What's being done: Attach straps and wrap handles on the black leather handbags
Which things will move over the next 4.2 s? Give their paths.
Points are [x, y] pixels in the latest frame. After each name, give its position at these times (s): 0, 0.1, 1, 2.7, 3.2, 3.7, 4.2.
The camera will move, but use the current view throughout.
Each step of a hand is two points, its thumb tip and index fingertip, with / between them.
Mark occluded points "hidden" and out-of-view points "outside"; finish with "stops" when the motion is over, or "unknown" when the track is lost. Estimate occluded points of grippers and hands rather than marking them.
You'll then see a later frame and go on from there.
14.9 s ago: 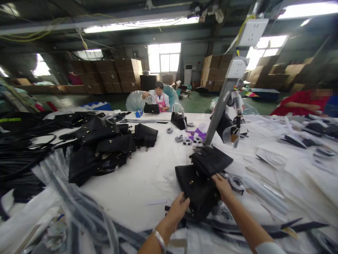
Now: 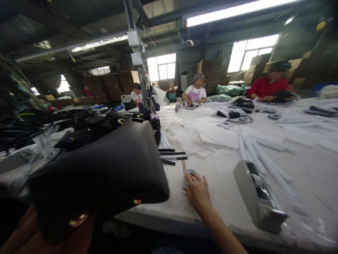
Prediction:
black leather handbag with gold clasp: hidden hidden [201, 177] hidden hidden [186, 171] [186, 171]
black handle strap in plastic sleeve: hidden hidden hidden hidden [150, 126] [187, 148] [204, 145]
coiled strap in plastic wrap: [191, 176] [194, 180] [223, 203] stops
right hand: [187, 185]/[183, 174] [197, 189]/[190, 178] [241, 196]/[242, 183] unknown

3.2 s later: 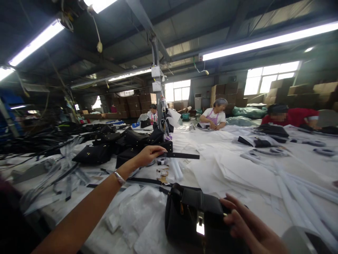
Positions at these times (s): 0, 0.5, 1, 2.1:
black handle strap in plastic sleeve: [164, 155] [211, 198] [236, 198] [243, 210]
left hand: [165, 153]/[167, 153] [199, 188]/[204, 189] [246, 198]/[248, 200] [251, 217]/[250, 210]

